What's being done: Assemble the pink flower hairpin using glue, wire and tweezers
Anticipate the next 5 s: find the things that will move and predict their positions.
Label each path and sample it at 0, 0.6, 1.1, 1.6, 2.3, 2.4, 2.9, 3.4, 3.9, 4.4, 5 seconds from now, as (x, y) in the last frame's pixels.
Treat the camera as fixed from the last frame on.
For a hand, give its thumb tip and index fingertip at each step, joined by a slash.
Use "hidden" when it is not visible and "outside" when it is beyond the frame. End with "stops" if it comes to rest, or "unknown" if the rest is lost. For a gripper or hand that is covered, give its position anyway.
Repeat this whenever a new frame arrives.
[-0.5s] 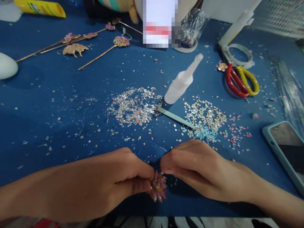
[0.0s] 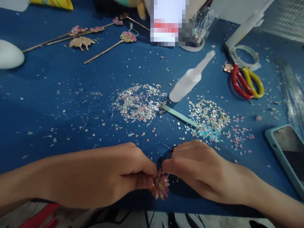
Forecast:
pink flower gold hairpin: (160, 185) (160, 185) (160, 185) (160, 185) (160, 185) (159, 185) (160, 185) (160, 184) (160, 183) (160, 181) (162, 159)
left hand: (152, 181)/(162, 203) (151, 177)/(162, 197) (150, 176)/(166, 196) (149, 177)/(163, 198) (154, 178)/(161, 193) (154, 178)/(161, 194) (154, 179)/(162, 196) (152, 177)/(168, 194) (149, 179)/(164, 195) (153, 176)/(168, 188) (157, 158)/(138, 186)
right hand: (171, 162)/(161, 175) (167, 164)/(164, 177) (162, 165)/(162, 176) (160, 167)/(161, 178) (157, 168)/(162, 182) (156, 170)/(163, 181) (157, 168)/(164, 181) (159, 170)/(161, 180) (157, 169)/(163, 181) (160, 163)/(163, 177) (177, 137)/(170, 146)

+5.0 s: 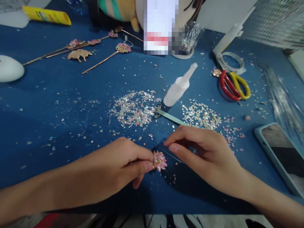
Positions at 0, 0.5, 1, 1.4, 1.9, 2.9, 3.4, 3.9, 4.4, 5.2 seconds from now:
pink flower gold hairpin: (158, 161) (156, 146) (156, 144) (155, 142) stops
short thin wire: (169, 155) (167, 151) (165, 148) (166, 151) (165, 153) (171, 142) (165, 140) stops
left hand: (154, 161)/(135, 188) (156, 149)/(143, 172) (156, 147)/(145, 169) (155, 145)/(149, 163) (153, 144)/(148, 163) (152, 141)/(146, 162) (154, 143)/(148, 162) (155, 141)/(151, 159) (153, 143)/(147, 164) (153, 143)/(144, 166)
right hand: (171, 140)/(165, 148) (179, 152)/(171, 161) (185, 160)/(170, 170) (191, 168)/(177, 175) (191, 164)/(175, 172) (179, 142)/(167, 145) (172, 137)/(168, 149) (173, 138)/(164, 156) (174, 142)/(167, 159) (175, 143)/(164, 155)

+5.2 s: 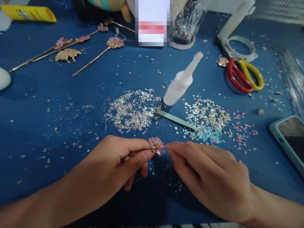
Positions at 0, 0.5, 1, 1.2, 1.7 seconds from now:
right hand: (178, 151)/(167, 163) (178, 149)/(172, 166) (179, 150)/(171, 160) (179, 150)/(170, 160) (178, 151)/(168, 156)

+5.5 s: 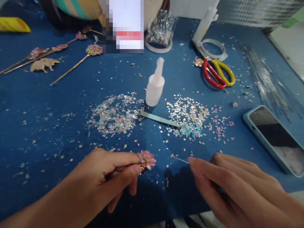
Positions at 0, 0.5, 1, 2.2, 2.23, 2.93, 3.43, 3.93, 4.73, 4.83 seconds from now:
pink flower gold hairpin: (145, 161) (146, 170) (144, 169) (144, 167) (144, 168) (143, 166) (143, 166) (144, 165) (141, 156) (143, 154)
short thin wire: (181, 160) hidden hidden (147, 168) (146, 168) (145, 165) (151, 165) (151, 173) (172, 161) (168, 160)
left hand: (141, 164)/(132, 195) (149, 174)/(129, 208) (145, 172)/(123, 208) (142, 173)/(123, 206) (141, 172)/(124, 206) (142, 167)/(126, 200) (143, 167)/(126, 201) (142, 167)/(127, 201) (147, 164)/(138, 179) (144, 161)/(138, 177)

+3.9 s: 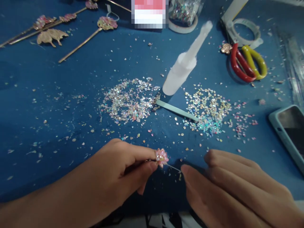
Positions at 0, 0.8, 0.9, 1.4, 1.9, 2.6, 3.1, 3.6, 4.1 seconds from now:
pink flower gold hairpin: (161, 158) (165, 150) (166, 148) (168, 134) (156, 120) (168, 118) (161, 120) (162, 121) (162, 126)
short thin wire: (174, 168) (193, 158) (188, 156) (215, 158) hidden hidden hidden hidden hidden
glue bottle with yellow label: (234, 10) (234, 10) (234, 10) (234, 10) (234, 10) (206, 62) (227, 106) (213, 114) (218, 115)
left hand: (159, 160)/(143, 192) (174, 159)/(158, 172) (170, 155)/(158, 170) (179, 146)/(152, 172) unknown
right hand: (191, 157)/(176, 188) (211, 154)/(193, 161) (211, 153)/(193, 159) (224, 139)/(212, 150) (189, 88)/(186, 70) unknown

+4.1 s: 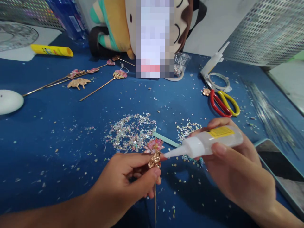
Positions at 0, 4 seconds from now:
left hand: (156, 169)/(161, 184) (158, 171)/(169, 189)

